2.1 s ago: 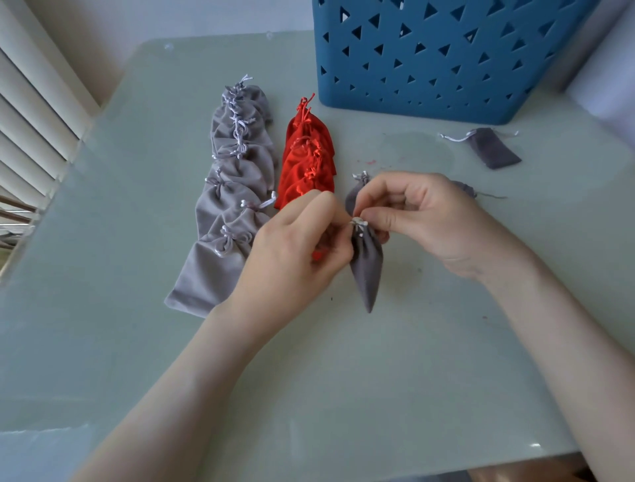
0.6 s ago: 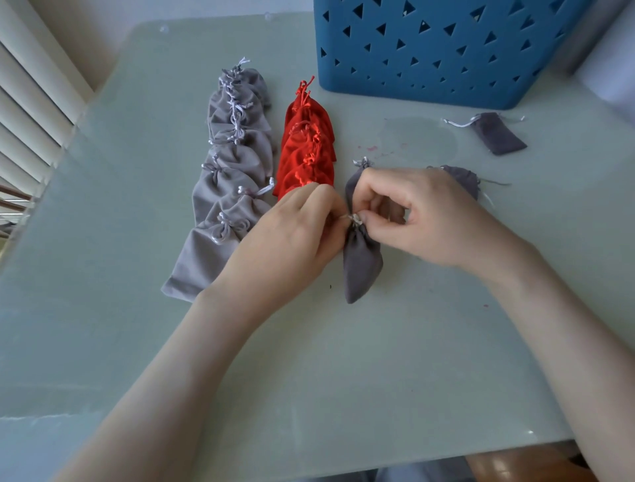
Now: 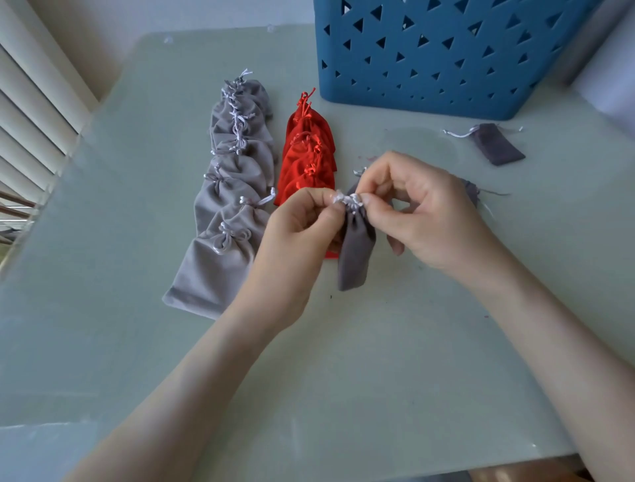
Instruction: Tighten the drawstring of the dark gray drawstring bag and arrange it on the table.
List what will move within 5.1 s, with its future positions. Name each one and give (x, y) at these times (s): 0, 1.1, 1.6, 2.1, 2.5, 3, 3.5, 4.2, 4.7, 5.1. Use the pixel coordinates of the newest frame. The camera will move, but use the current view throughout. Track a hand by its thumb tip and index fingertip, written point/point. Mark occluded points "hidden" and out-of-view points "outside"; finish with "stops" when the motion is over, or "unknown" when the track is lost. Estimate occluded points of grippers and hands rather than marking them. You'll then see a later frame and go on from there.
dark gray drawstring bag: (355, 248) (345, 230) (422, 215) (394, 220) (385, 215) (389, 209) (396, 201) stops
dark gray drawstring bag: (468, 194) (468, 194) (468, 194) (458, 203) (452, 208) (426, 246) (407, 254) (405, 228) (418, 299) (434, 299)
left hand: (339, 203)/(347, 211) (332, 194)/(331, 195) (347, 195)/(345, 196) (366, 207)/(386, 174) (362, 224)/(356, 181) (400, 189)/(389, 216) (355, 218)/(360, 243) (369, 134)/(396, 145) (412, 237)/(428, 248) (434, 236)/(440, 249)
right hand: (360, 198)/(361, 203) (348, 192)/(344, 190) (420, 178)/(414, 146) (392, 191)/(382, 152) (440, 187)/(445, 178) (394, 218)/(389, 202) (448, 205)/(459, 226) (457, 158)/(462, 195) (426, 183)/(435, 206) (409, 178)/(402, 207)

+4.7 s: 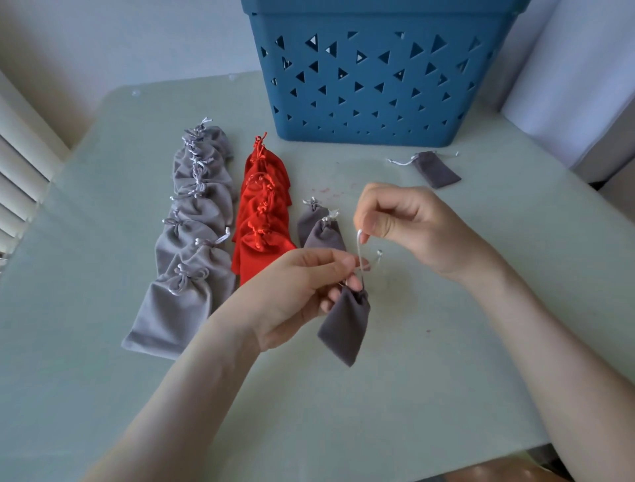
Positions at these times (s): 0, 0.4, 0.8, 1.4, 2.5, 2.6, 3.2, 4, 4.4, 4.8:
dark gray drawstring bag: (345, 324) (358, 323) (348, 287) (377, 311) (343, 292) (343, 291) (355, 279) (347, 280) (361, 251) (364, 282)
left hand: (351, 264)/(364, 274) (367, 262)/(371, 274) (327, 233)/(338, 242) (346, 275)/(358, 276) (325, 227)/(334, 234) (323, 228)/(330, 233) (327, 240)/(332, 239) (313, 243)/(324, 238) (332, 239)/(335, 260) (333, 233)/(331, 240)
right hand: (352, 218)/(361, 237) (336, 214)/(338, 238) (356, 250)/(352, 256) (324, 252)/(333, 251) (327, 249)/(314, 222) (327, 249)/(315, 216) (336, 234)/(338, 216) (338, 234)/(340, 241) (361, 201)/(361, 198) (368, 238)/(362, 249)

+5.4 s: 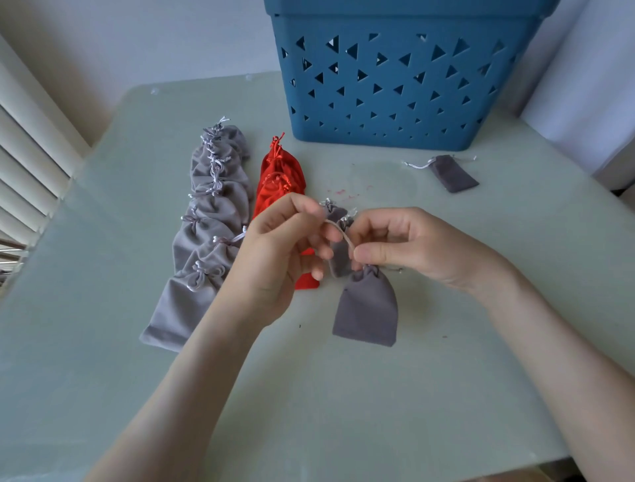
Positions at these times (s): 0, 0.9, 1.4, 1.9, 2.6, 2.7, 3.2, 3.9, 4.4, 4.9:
dark gray drawstring bag: (367, 308) (375, 278) (364, 280) (344, 267) (365, 279) (364, 277) (352, 283) (366, 272) (368, 275) (358, 287)
left hand: (329, 219)/(321, 220) (345, 241)/(351, 251) (352, 234)/(342, 250) (350, 223)/(346, 231) (348, 222)/(360, 242) (348, 223)/(361, 244) (338, 231)/(334, 230) (351, 229)/(354, 227) (339, 232)/(345, 239) (339, 240)/(345, 246)
right hand: (350, 259)/(352, 256) (348, 230)/(345, 228) (355, 213)/(337, 214) (347, 256)/(341, 246) (361, 226)/(376, 253) (359, 228)/(381, 251) (359, 225)/(359, 237) (342, 231)/(336, 222) (346, 228)/(338, 235) (348, 226)/(347, 235)

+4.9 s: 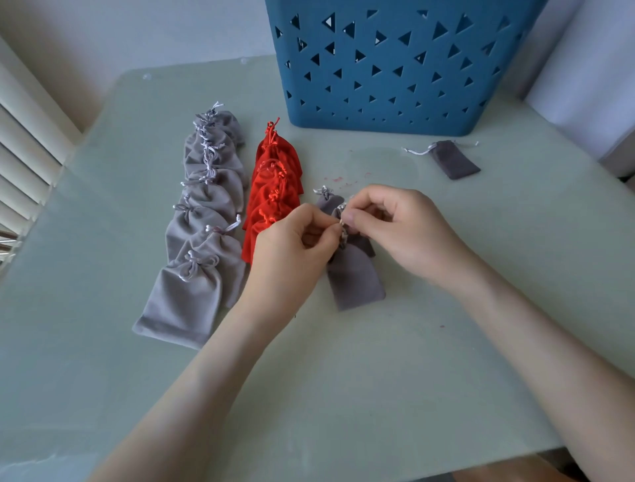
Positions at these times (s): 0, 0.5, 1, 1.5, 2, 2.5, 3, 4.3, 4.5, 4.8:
dark gray drawstring bag: (354, 276) (355, 266) (360, 263) (357, 270) (368, 267) (366, 267) (363, 271) (348, 268) (351, 268) (355, 272)
left hand: (335, 228)/(341, 235) (328, 215)/(338, 221) (337, 215)/(345, 219) (332, 214)/(335, 215) (340, 224)/(345, 228) (334, 214)/(345, 214) (333, 221)/(343, 222) (327, 215)/(329, 219) (333, 224)/(337, 225) (339, 231)/(342, 228)
right hand: (344, 214)/(342, 223) (337, 225)/(335, 228) (352, 227)/(334, 233) (351, 227)/(346, 235) (345, 229)/(348, 231) (352, 215)/(338, 224) (351, 210)/(348, 207) (333, 224)/(330, 227) (340, 230)/(340, 231) (341, 232)/(344, 229)

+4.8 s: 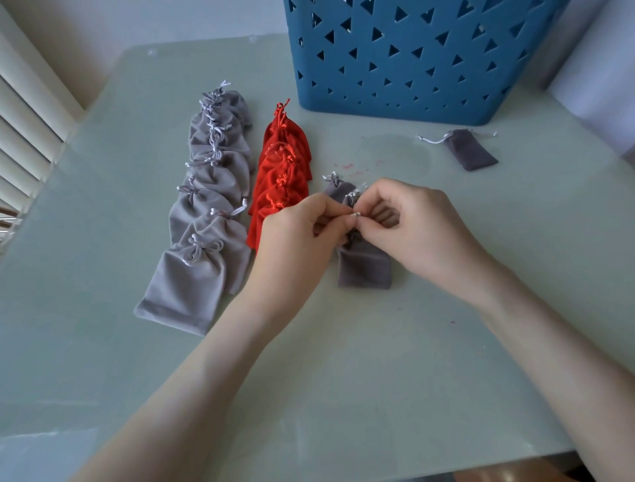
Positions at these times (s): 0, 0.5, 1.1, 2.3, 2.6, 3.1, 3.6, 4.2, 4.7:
dark gray drawstring bag: (364, 262) (368, 260) (369, 265) (376, 264) (381, 258) (368, 257) (369, 251) (348, 245) (347, 248)
left hand: (349, 220)/(353, 217) (347, 211)/(345, 212) (353, 211)/(352, 215) (355, 215)/(354, 215) (349, 212)/(351, 211) (339, 200)/(335, 205) (335, 198)/(335, 199) (343, 186)/(339, 188) (330, 183)/(329, 187)
right hand: (352, 221)/(355, 217) (357, 214)/(348, 200) (366, 221)/(354, 220) (367, 220)/(368, 221) (363, 212)/(368, 216) (359, 205)/(348, 203) (370, 190)/(360, 193) (363, 195)/(358, 195) (356, 192)/(349, 194)

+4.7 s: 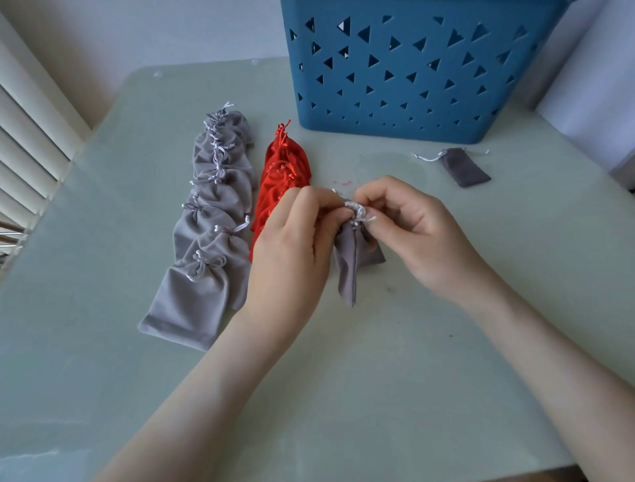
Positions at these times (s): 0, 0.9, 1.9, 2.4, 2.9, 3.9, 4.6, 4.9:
dark gray drawstring bag: (347, 263) (361, 266) (384, 217) (393, 230) (376, 276) (372, 291) stops
dark gray drawstring bag: (464, 167) (464, 167) (464, 167) (464, 167) (464, 167) (477, 165) (461, 170) (460, 173)
left hand: (330, 202)/(329, 206) (335, 203)/(331, 200) (295, 197)/(299, 219) (348, 232)/(339, 231) (317, 231)/(323, 223) (405, 188)/(403, 191) (425, 185)/(432, 181) (410, 189)/(419, 186)
right hand: (355, 211)/(349, 213) (352, 209)/(347, 214) (409, 188)/(409, 190) (403, 195)/(401, 192) (372, 229)/(364, 234) (443, 191)/(451, 172) (470, 185)/(453, 172) (455, 183)/(453, 181)

